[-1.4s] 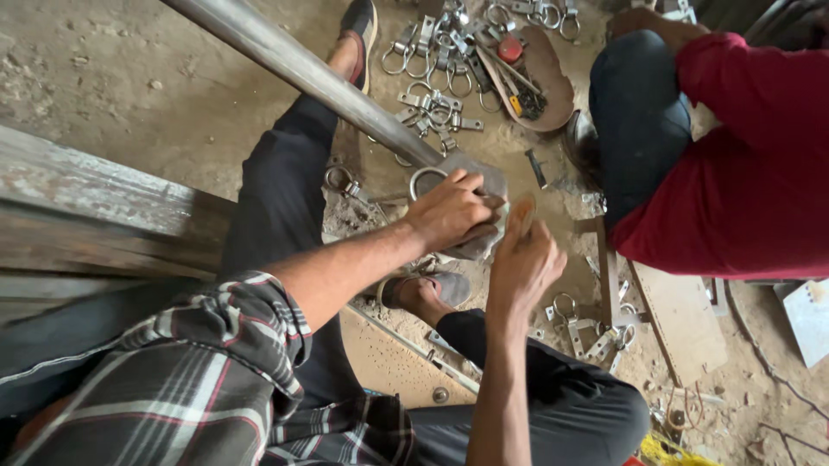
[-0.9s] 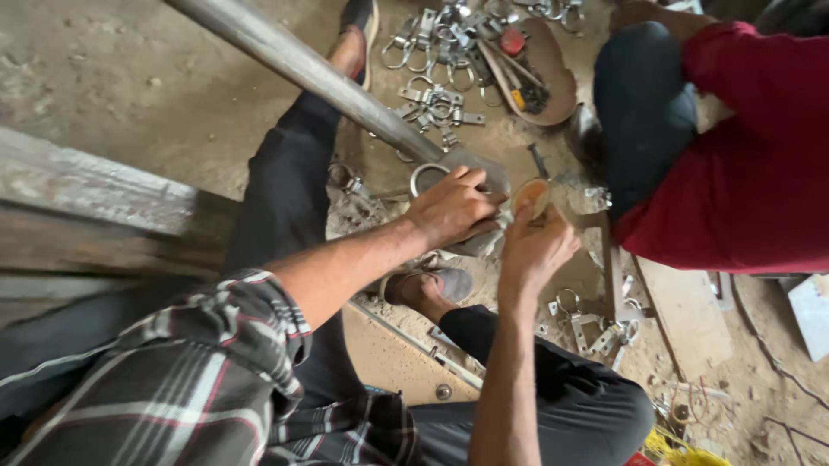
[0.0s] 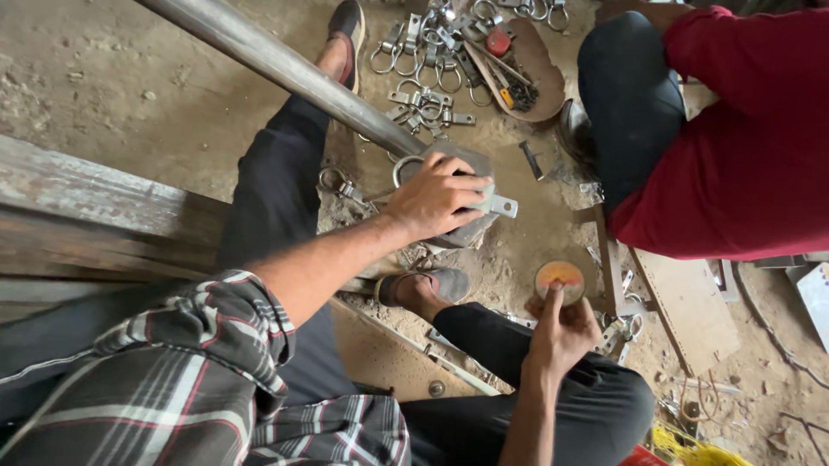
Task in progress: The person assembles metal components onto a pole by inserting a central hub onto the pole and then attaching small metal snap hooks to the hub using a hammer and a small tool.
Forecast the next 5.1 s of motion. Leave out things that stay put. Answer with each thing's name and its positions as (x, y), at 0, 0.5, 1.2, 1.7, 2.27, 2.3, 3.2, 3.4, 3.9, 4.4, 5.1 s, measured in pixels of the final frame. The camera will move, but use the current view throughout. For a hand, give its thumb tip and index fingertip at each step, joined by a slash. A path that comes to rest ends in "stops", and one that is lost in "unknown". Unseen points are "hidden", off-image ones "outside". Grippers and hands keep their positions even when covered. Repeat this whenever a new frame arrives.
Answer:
small orange abrasive disc: (560, 282) (541, 268) (522, 205) (516, 204) (512, 198) (513, 198) (509, 199) (511, 185) (514, 184) (513, 203) (552, 277)
right hand: (557, 286)/(556, 283) (537, 274)/(536, 270) (518, 211)/(515, 229) (512, 209)/(511, 227) (509, 206)/(506, 228) (508, 206)/(506, 228) (503, 195)/(501, 223) (504, 195)/(506, 217) (507, 193)/(508, 206) (501, 202)/(511, 219) (546, 280)/(540, 284)

